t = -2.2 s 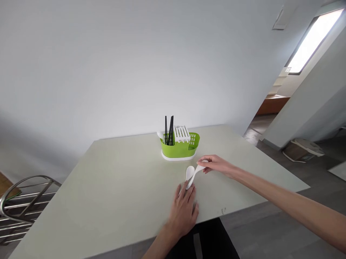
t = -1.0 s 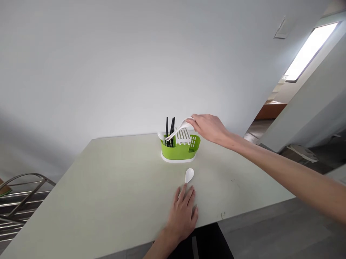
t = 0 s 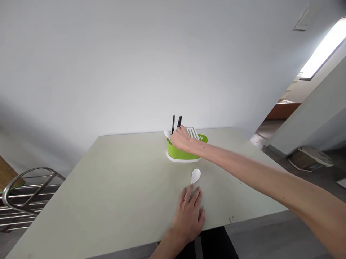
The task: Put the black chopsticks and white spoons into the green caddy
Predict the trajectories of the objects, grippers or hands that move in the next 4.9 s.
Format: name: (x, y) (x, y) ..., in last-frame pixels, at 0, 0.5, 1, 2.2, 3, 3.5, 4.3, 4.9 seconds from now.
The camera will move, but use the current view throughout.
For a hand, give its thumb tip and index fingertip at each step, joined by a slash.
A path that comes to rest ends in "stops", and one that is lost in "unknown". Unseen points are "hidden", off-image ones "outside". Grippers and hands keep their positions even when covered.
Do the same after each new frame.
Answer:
white soup spoon: (195, 177) (195, 177) (195, 177) (183, 137) (175, 138) (174, 141) stops
left hand: (203, 211)/(204, 193) (203, 211)/(204, 193) (204, 210)/(205, 193) (200, 213)/(207, 202) (199, 213)/(205, 200) stops
right hand: (177, 142)/(176, 143) (170, 143)/(178, 146) (195, 163)/(200, 167) (191, 128)/(190, 130) (177, 132)/(176, 134) (173, 148)/(174, 139) (177, 142)/(175, 140) (178, 144)/(172, 142)

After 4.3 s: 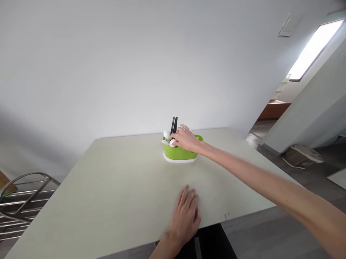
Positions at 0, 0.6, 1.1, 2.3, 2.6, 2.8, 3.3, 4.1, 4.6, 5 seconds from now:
white soup spoon: (172, 143) (171, 143) (171, 143) (219, 133) stops
green utensil caddy: (182, 150) (182, 150) (182, 150) (182, 150) (183, 149) (184, 148) (204, 142) (226, 136) stops
left hand: (195, 212)/(201, 199) (195, 212)/(201, 199) (195, 212)/(201, 199) (195, 212)/(202, 199) (195, 212)/(202, 199) (195, 211)/(202, 198) (169, 196)/(171, 182) (153, 191)/(152, 177) (152, 202)/(153, 184) (153, 201)/(152, 184)
right hand: (173, 143)/(172, 141) (174, 145)/(169, 143) (171, 140)/(174, 141) (181, 148)/(177, 131) (181, 145)/(180, 133) (183, 142)/(181, 132) (205, 136)/(203, 127) (233, 146)/(237, 134) (229, 177)/(229, 167) (229, 176)/(228, 166)

